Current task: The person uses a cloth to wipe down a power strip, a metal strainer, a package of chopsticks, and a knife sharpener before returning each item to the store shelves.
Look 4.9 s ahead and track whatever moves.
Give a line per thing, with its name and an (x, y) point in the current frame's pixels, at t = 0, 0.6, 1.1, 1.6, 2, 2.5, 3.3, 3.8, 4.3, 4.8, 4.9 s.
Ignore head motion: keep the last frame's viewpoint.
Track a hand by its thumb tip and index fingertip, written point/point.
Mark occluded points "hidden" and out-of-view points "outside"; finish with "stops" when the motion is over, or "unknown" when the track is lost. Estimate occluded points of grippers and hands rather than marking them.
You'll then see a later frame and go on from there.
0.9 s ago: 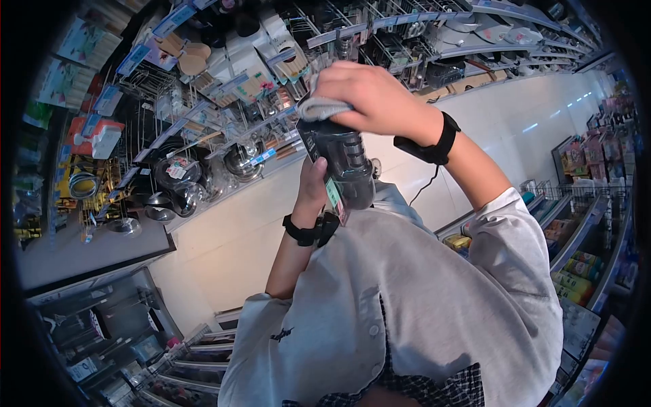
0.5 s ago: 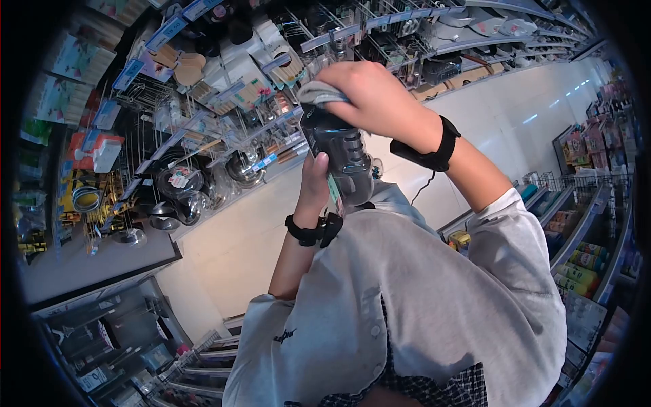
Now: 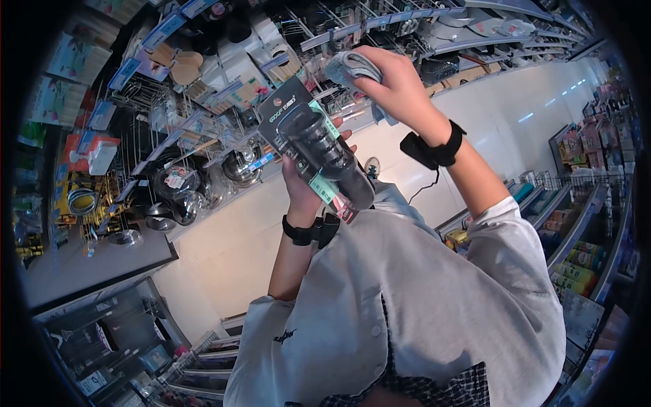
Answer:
packaged black knife sharpener: (318, 153) (288, 156) (283, 150) (271, 161) (268, 154) (274, 157) (260, 166) (272, 154) (301, 132) (317, 157) (317, 161)
gray cloth: (353, 69) (351, 126) (325, 121) (338, 158) (295, 165) (314, 134) (300, 177) (307, 149) (333, 142) (353, 157) (353, 161)
left hand: (281, 155)/(322, 116) (235, 151)/(264, 114) (238, 158)/(268, 118) (237, 162)/(260, 129) (245, 155)/(266, 133) (242, 158)/(264, 135) (227, 173)/(246, 142) (236, 159)/(257, 125) (291, 139)/(294, 122) (295, 140)/(310, 133) (290, 138)/(303, 130)
right hand: (351, 87)/(342, 67) (354, 146)/(341, 131) (342, 137)/(316, 106) (342, 168)/(325, 149) (324, 178)/(283, 171) (335, 164)/(301, 146) (335, 201)/(301, 195) (326, 167)/(301, 143) (314, 137)/(310, 126) (331, 134)/(322, 148) (332, 141)/(327, 152)

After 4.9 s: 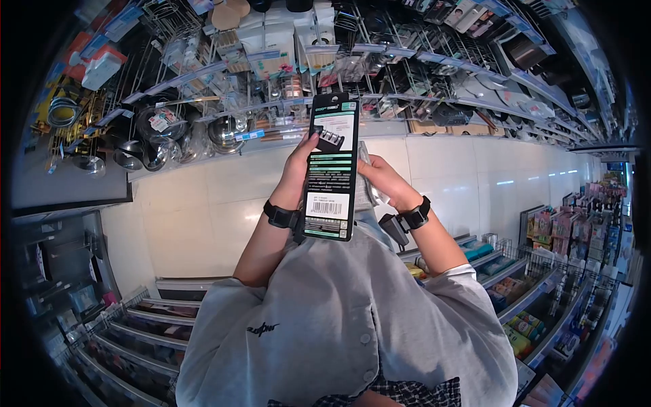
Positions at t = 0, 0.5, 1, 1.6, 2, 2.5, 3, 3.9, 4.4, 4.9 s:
packaged black knife sharpener: (331, 168) (314, 146) (325, 152) (322, 149) (312, 135) (354, 99) (407, 92) (392, 81) (383, 69) (382, 56)
gray cloth: (365, 181) (376, 150) (335, 134) (289, 186) (296, 176) (394, 91) (425, 100) (409, 98) (400, 84) (399, 82)
left hand: (315, 135)/(328, 131) (285, 121)/(316, 111) (297, 134)/(320, 122) (303, 149)/(328, 144) (305, 150)/(328, 144) (342, 96)/(356, 91) (403, 90)/(390, 77) (383, 69)/(379, 65) (379, 60)/(372, 56) (375, 56)/(368, 51)
right hand: (355, 155)/(342, 162) (389, 142)/(381, 131) (344, 171)/(319, 139) (315, 213)/(271, 199) (319, 207)/(279, 188) (407, 123)/(386, 103) (416, 104)/(406, 97) (400, 83)/(394, 87) (394, 70)/(390, 74) (388, 68)/(389, 73)

